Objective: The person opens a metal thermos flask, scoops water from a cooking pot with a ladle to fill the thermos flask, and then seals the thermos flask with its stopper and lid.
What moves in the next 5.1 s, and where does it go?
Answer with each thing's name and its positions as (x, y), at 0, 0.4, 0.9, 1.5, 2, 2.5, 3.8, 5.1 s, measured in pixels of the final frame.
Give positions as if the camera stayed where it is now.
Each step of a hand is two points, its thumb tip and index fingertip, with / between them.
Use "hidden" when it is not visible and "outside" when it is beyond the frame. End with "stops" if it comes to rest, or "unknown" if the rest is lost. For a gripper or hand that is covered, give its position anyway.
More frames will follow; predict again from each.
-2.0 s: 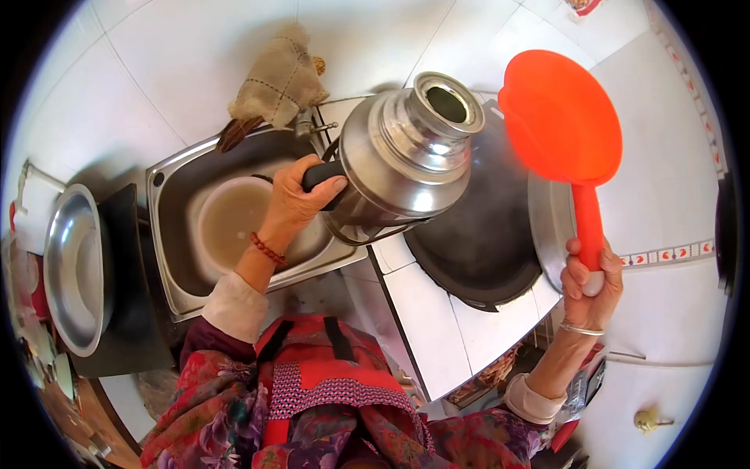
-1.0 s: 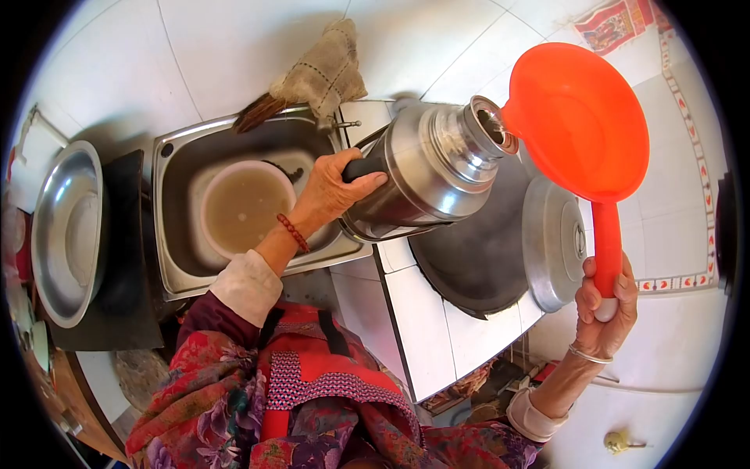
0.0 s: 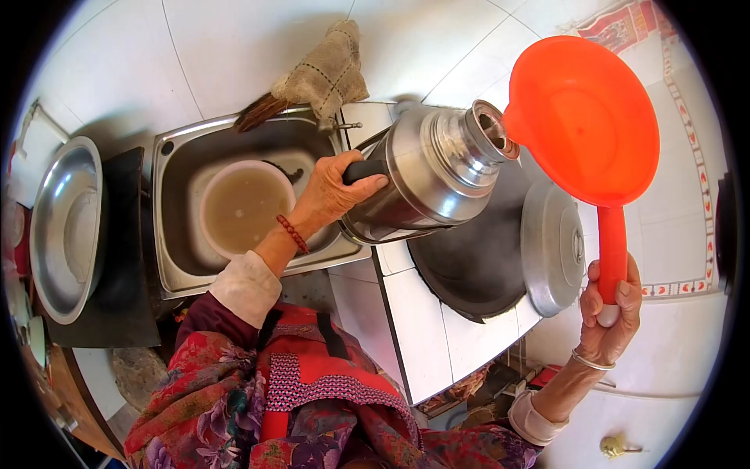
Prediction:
stainless steel thermos flask: (428, 171) (428, 172) (428, 171) (428, 172) (428, 173) (423, 196) (429, 165) (428, 172)
orange-red plastic ladle: (587, 140) (587, 135) (587, 130) (595, 123) (591, 141) (491, 243) (524, 206) (577, 142)
left hand: (385, 181)/(363, 179) (382, 183)/(365, 178) (385, 181)/(363, 179) (385, 180)/(364, 179) (383, 176)/(363, 173) (371, 170)/(365, 164) (367, 171)/(359, 165) (382, 180)/(359, 179)
right hand: (627, 277)/(612, 244) (626, 278)/(615, 240) (620, 279)/(616, 235) (608, 286)/(620, 238) (584, 282)/(620, 243) (492, 275)/(498, 270) (545, 272)/(533, 259) (625, 271)/(605, 239)

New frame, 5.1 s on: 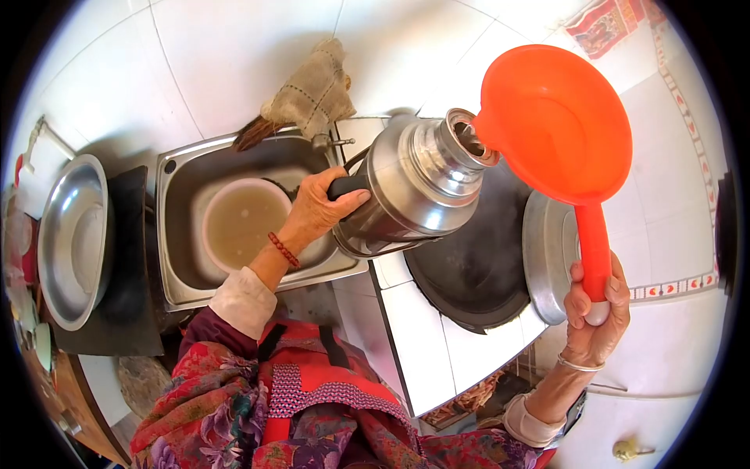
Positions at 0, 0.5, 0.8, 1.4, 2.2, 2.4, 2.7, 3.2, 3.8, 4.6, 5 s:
orange-red plastic ladle: (560, 142) (564, 139) (564, 137) (570, 134) (571, 124) (570, 121) (572, 115) (573, 124) (490, 259) (475, 235) (534, 191)
left hand: (366, 194)/(345, 194) (367, 195)/(346, 194) (367, 195)/(346, 194) (368, 195)/(348, 194) (365, 196)/(348, 195) (366, 194)/(346, 195) (365, 197)/(349, 194) (365, 196)/(349, 195) (348, 188)/(341, 167) (348, 189)/(339, 166) (365, 193)/(352, 192)
right hand: (618, 273)/(597, 241) (620, 276)/(601, 242) (621, 273)/(604, 241) (628, 276)/(609, 241) (623, 280)/(613, 236) (617, 282)/(615, 233) (608, 286)/(615, 235) (574, 297)/(607, 246) (485, 283)/(495, 282) (492, 271)/(486, 269) (567, 274)/(554, 257)

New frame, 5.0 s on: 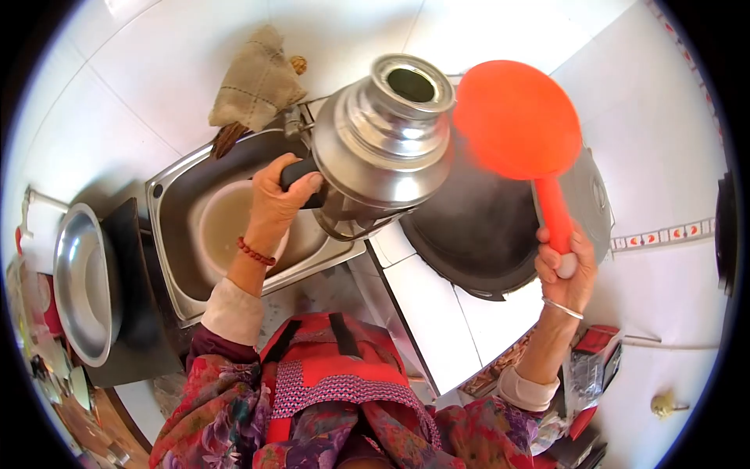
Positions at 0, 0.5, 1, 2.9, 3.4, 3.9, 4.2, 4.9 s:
stainless steel thermos flask: (381, 147) (374, 150) (370, 154) stops
orange-red plastic ladle: (523, 135) (549, 82) (535, 67) (537, 57) (538, 52) (537, 45) (539, 41) (544, 24)
right hand: (579, 232)/(561, 211) (637, 239)/(610, 197) (641, 236)/(611, 191) (648, 248)/(620, 194) (646, 253)/(621, 192) (636, 262)/(625, 189) (630, 267)/(626, 189) (620, 271)/(632, 189)

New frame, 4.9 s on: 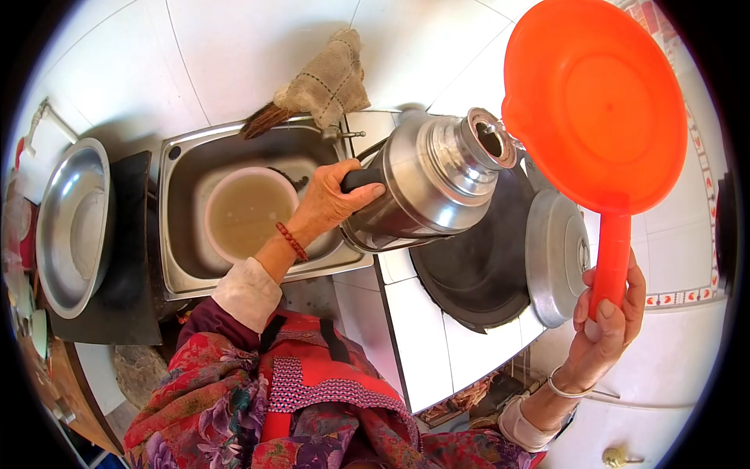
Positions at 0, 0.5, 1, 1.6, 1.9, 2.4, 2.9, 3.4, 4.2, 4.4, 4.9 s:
stainless steel thermos flask: (427, 179) (428, 179) (418, 168) (412, 165) (418, 167) (433, 174) (430, 177) stops
orange-red plastic ladle: (596, 127) (603, 132) (502, 261) (464, 244) (493, 219) (568, 172) (578, 146) (579, 147) (584, 142) (587, 140) (591, 136)
left hand: (381, 188)/(362, 186) (380, 188)/(361, 187) (360, 182)/(352, 161) (364, 179)/(353, 158) (362, 183)/(354, 160) (378, 186)/(362, 186) stops
right hand: (611, 297)/(623, 248) (595, 304)/(623, 255) (496, 285)/(502, 286) (475, 265)/(473, 267) (511, 266)/(504, 258) (604, 276)/(591, 252) (630, 278)/(610, 245) (631, 280)/(613, 247) (634, 281)/(620, 247) stops

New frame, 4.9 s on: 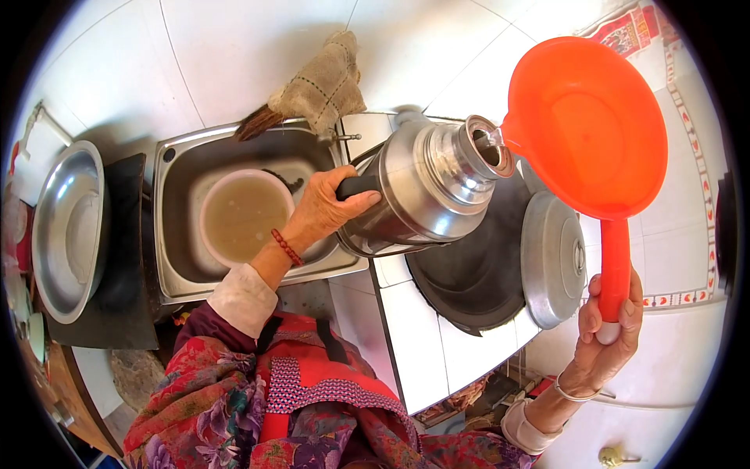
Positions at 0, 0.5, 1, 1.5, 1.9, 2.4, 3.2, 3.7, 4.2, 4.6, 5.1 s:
stainless steel thermos flask: (423, 184) (424, 185) (424, 185) (424, 184) (424, 186) (418, 177) (410, 169) (431, 179) (427, 184) stops
orange-red plastic ladle: (591, 147) (591, 143) (595, 139) (593, 135) (591, 132) (514, 233) (461, 236) (532, 186) (574, 165) stops
left hand: (377, 197)/(357, 194) (379, 197)/(356, 193) (378, 197)/(357, 194) (378, 196)/(357, 194) (375, 197)/(358, 193) (358, 188)/(351, 171) (360, 185)/(352, 167) (376, 195)/(365, 191) (375, 194)/(356, 194) stops
right hand: (634, 296)/(621, 255) (634, 301)/(622, 256) (626, 308)/(626, 257) (614, 311)/(623, 257) (597, 318)/(619, 263) (515, 278)/(518, 271) (471, 258)/(468, 262) (556, 260)/(544, 245) (614, 287)/(595, 256) (617, 293)/(599, 260) (622, 295)/(607, 262)

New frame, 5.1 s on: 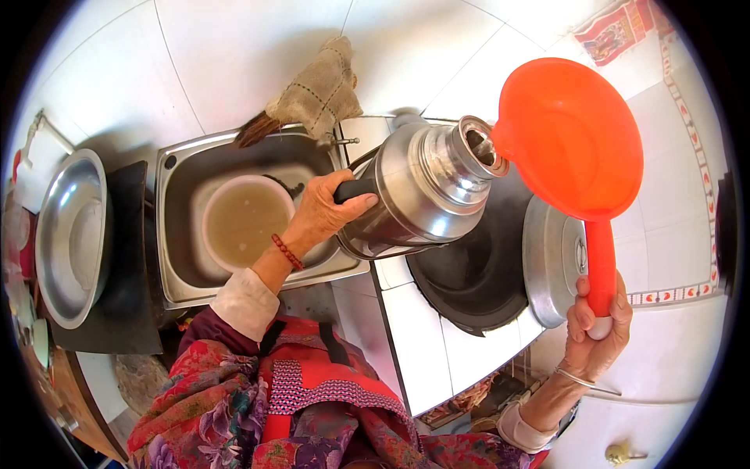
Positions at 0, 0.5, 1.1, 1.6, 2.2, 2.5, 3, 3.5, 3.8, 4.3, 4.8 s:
stainless steel thermos flask: (421, 186) (421, 186) (421, 186) (421, 187) (420, 186) (421, 186) (421, 186) (423, 186) (418, 180) (401, 174) (410, 178)
orange-red plastic ladle: (573, 157) (577, 154) (586, 151) (586, 146) (586, 139) (590, 135) (594, 128) (596, 156) (498, 237) (482, 239) (480, 213)
left hand: (374, 199)/(352, 198) (374, 200)/(352, 198) (375, 198)/(354, 198) (373, 200)/(356, 197) (373, 201)/(356, 198) (373, 201)/(356, 197) (374, 200)/(354, 198) (374, 200)/(357, 196) (359, 194)/(351, 180) (356, 188)/(347, 170) (357, 194)/(350, 174)
right hand: (622, 291)/(606, 258) (627, 293)/(611, 257) (629, 293)/(618, 256) (629, 295)/(618, 254) (627, 297)/(619, 252) (624, 303)/(620, 254) (613, 313)/(625, 258) (593, 302)/(604, 264) (502, 270)/(502, 267) (468, 258)/(478, 260) (495, 252)/(488, 249)

